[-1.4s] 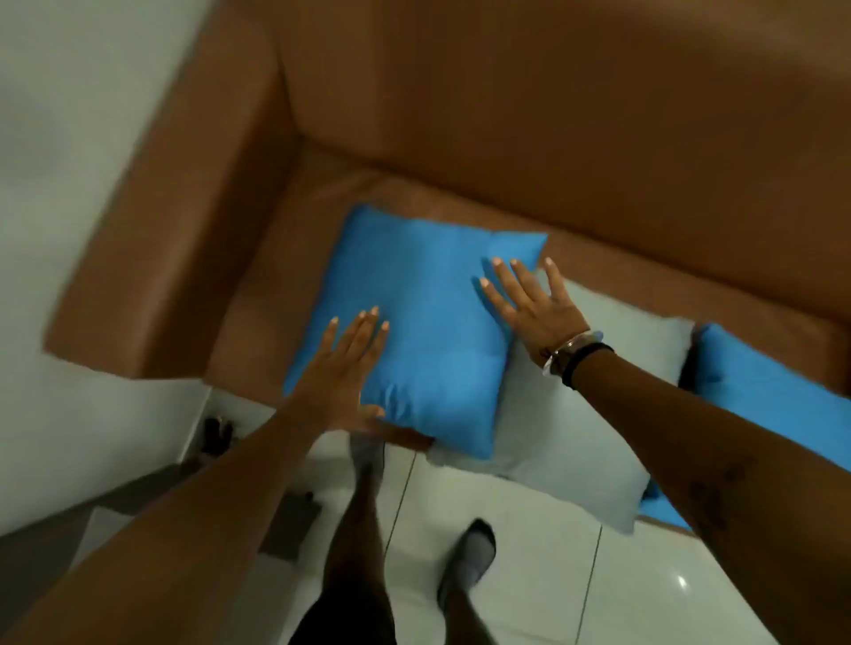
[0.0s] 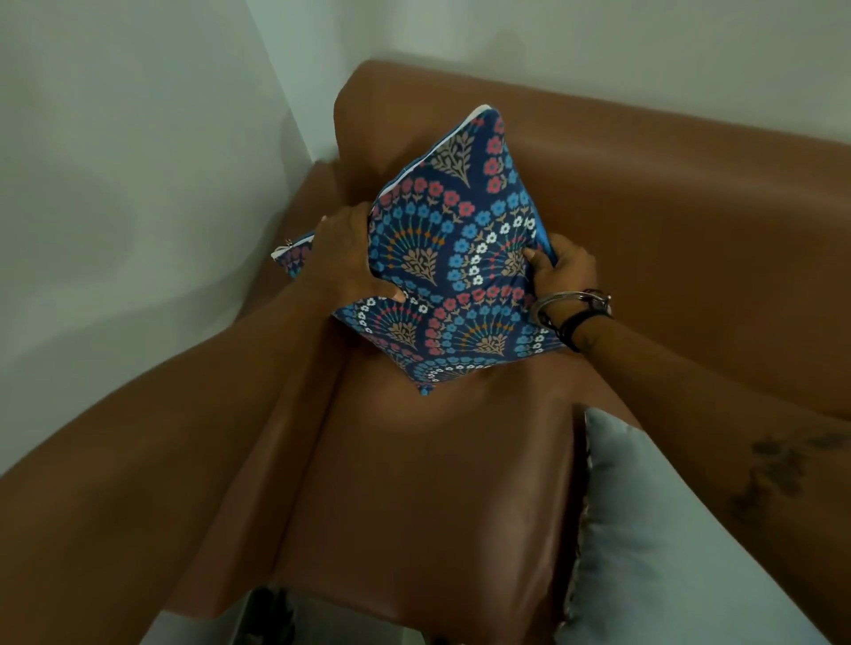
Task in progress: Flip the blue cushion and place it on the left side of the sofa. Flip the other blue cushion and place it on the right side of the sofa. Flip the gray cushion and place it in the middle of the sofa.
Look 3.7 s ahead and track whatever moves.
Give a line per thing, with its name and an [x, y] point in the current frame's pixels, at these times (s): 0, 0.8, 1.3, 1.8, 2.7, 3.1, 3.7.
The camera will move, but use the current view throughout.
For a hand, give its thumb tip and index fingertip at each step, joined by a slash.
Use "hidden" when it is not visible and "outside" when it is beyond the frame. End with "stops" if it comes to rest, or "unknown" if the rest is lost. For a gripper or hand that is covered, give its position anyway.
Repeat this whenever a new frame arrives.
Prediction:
blue cushion with patterned side: [436, 259] [500, 327] stops
gray cushion: [672, 552] [672, 552] [672, 552] [672, 552] [672, 552] [672, 552] [736, 566]
left hand: [412, 300]/[376, 218] [711, 623]/[757, 585] [850, 635]/outside outside outside [661, 544]/[691, 500] [651, 484]/[672, 463]
right hand: [529, 251]/[528, 249] outside outside outside outside outside outside/[831, 642]

